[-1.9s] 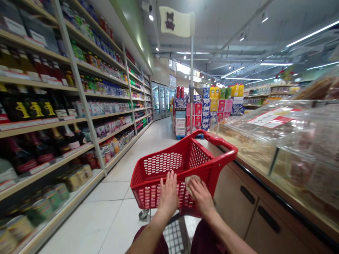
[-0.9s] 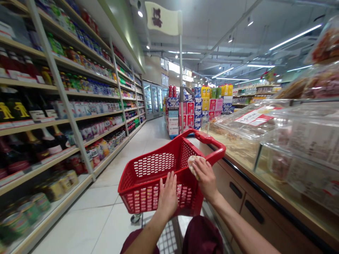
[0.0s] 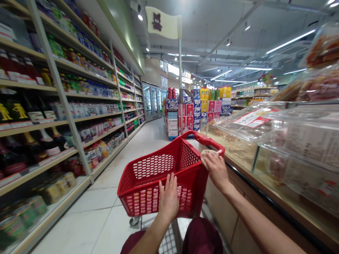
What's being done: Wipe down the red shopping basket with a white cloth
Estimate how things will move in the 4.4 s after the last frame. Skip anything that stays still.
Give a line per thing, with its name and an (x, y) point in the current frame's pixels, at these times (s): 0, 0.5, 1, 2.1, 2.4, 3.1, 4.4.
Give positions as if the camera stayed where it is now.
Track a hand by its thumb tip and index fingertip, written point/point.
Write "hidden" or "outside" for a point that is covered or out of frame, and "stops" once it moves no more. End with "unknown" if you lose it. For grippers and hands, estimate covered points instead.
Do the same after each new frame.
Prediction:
white cloth: (208, 157) (198, 166) (205, 174) (178, 190) (169, 190) (140, 193) (161, 200)
left hand: (171, 197)/(176, 177) (170, 198)/(176, 177) (169, 198)/(175, 179) (152, 203)/(154, 184) (145, 207)/(147, 188) (121, 217)/(124, 197) (142, 207)/(145, 187)
right hand: (211, 163)/(203, 157) (208, 169)/(199, 165) (209, 182)/(202, 173) (180, 195)/(173, 189) (169, 199)/(164, 192) (140, 207)/(135, 200) (160, 206)/(154, 202)

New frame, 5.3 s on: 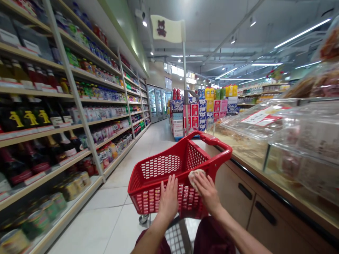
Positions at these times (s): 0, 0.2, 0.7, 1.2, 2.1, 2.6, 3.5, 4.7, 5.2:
white cloth: (196, 178) (200, 183) (207, 170) (222, 154) (205, 165) (217, 157) (215, 157) (206, 167) (193, 184)
left hand: (172, 197)/(177, 179) (177, 196)/(183, 177) (181, 194)/(186, 176) (185, 194)/(185, 176) (184, 195)/(186, 177) (179, 197)/(184, 178) (177, 195)/(177, 178) (169, 200)/(173, 181) (165, 202)/(168, 183)
right hand: (200, 188)/(193, 180) (202, 187)/(196, 182) (208, 179)/(201, 172) (224, 161)/(217, 155) (211, 170)/(204, 167) (222, 166)/(212, 158) (218, 166)/(209, 158) (210, 179)/(202, 170) (195, 191)/(188, 184)

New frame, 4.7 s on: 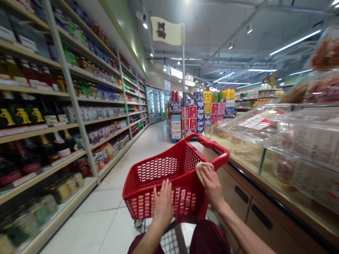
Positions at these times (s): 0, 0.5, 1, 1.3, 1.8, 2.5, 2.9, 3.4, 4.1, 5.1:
white cloth: (203, 170) (191, 187) (175, 193) (168, 192) (154, 203) (130, 203) (135, 193) (158, 186) (185, 174) (197, 166)
left hand: (166, 204)/(170, 184) (161, 205)/(166, 186) (152, 209)/(156, 189) (150, 211)/(154, 192) (131, 218)/(136, 198) (114, 230)/(118, 205) (121, 218)/(124, 197) (145, 207)/(147, 189) (160, 204)/(161, 186) (162, 205)/(162, 186)
right hand: (208, 182)/(200, 173) (193, 195)/(186, 187) (175, 201)/(169, 194) (169, 200)/(161, 194) (151, 213)/(146, 206) (127, 220)/(122, 214) (131, 202)/(127, 195) (154, 191)/(151, 186) (189, 177)/(181, 173) (201, 173)/(192, 166)

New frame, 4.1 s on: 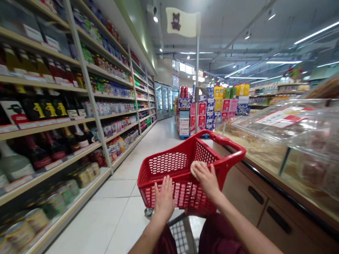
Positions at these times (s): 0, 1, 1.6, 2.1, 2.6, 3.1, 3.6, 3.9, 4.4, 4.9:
small red shopping cart: (184, 173) (184, 173) (184, 173) (184, 173) (184, 173) (184, 173) (184, 173) (190, 171) (190, 169) (185, 161)
white cloth: (197, 169) (209, 162) (219, 158) (213, 163) (201, 168) (197, 170) (193, 171) (179, 178) (181, 173) (177, 167)
left hand: (171, 196)/(172, 179) (173, 196)/(174, 179) (174, 197)/(174, 179) (174, 197)/(174, 179) (175, 197)/(174, 179) (174, 195)/(174, 178) (195, 173)/(194, 165) (176, 176)/(179, 172) (184, 173)/(183, 170) (175, 171)/(178, 166)
right hand: (200, 172)/(192, 168) (214, 169)/(204, 161) (222, 168)/(213, 158) (216, 172)/(206, 162) (204, 173)/(196, 167) (201, 176)/(192, 168) (200, 176)/(192, 164) (209, 176)/(198, 165) (203, 173)/(196, 164) (199, 167)/(194, 159)

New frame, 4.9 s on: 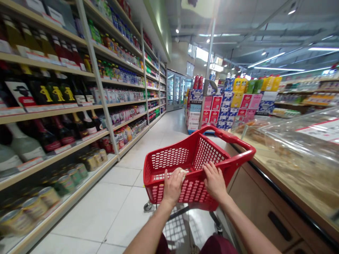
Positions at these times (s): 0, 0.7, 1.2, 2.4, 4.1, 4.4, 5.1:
small red shopping cart: (192, 169) (194, 160) (193, 162) (201, 165) (198, 164) (197, 163) (203, 163)
white cloth: (181, 174) (177, 177) (188, 192) (186, 185) (191, 190) (195, 191) (209, 187)
left hand: (178, 178)/(183, 172) (177, 183)/(182, 177) (180, 194)/(187, 191) (184, 192)/(191, 189) (186, 196)/(193, 194) (192, 195)/(198, 192) (195, 190)/(198, 182)
right hand: (208, 177)/(202, 166) (199, 181)/(191, 169) (207, 178)/(204, 169) (224, 194)/(225, 183) unknown

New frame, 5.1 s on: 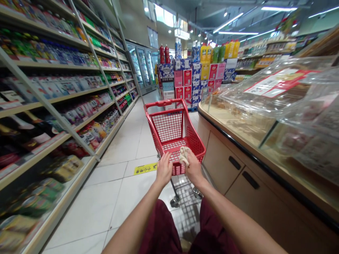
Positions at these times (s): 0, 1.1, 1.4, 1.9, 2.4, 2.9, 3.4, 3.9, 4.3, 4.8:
small red shopping cart: (175, 138) (171, 132) (171, 132) (171, 132) (167, 132) (170, 135) (171, 136) (171, 132) (176, 130) (176, 130)
white cloth: (184, 156) (183, 164) (184, 163) (191, 158) (186, 150) (182, 157) (189, 150) (180, 154) (183, 147) (187, 146)
left hand: (173, 162)/(175, 155) (183, 164)/(180, 160) (189, 166)/(187, 160) (192, 149)/(196, 153) (179, 162)/(181, 151) (172, 163)/(178, 160) (164, 163)/(168, 161) (182, 160)/(183, 159) (175, 155)/(179, 151) (168, 161)/(175, 151)
right hand: (183, 160)/(179, 151) (191, 160)/(190, 158) (187, 161)/(184, 160) (192, 159)/(188, 150) (188, 147)/(188, 146) (187, 160)/(181, 154) (185, 158)/(178, 155) (185, 154)/(182, 148) (186, 153)/(180, 146) (191, 150)/(186, 145)

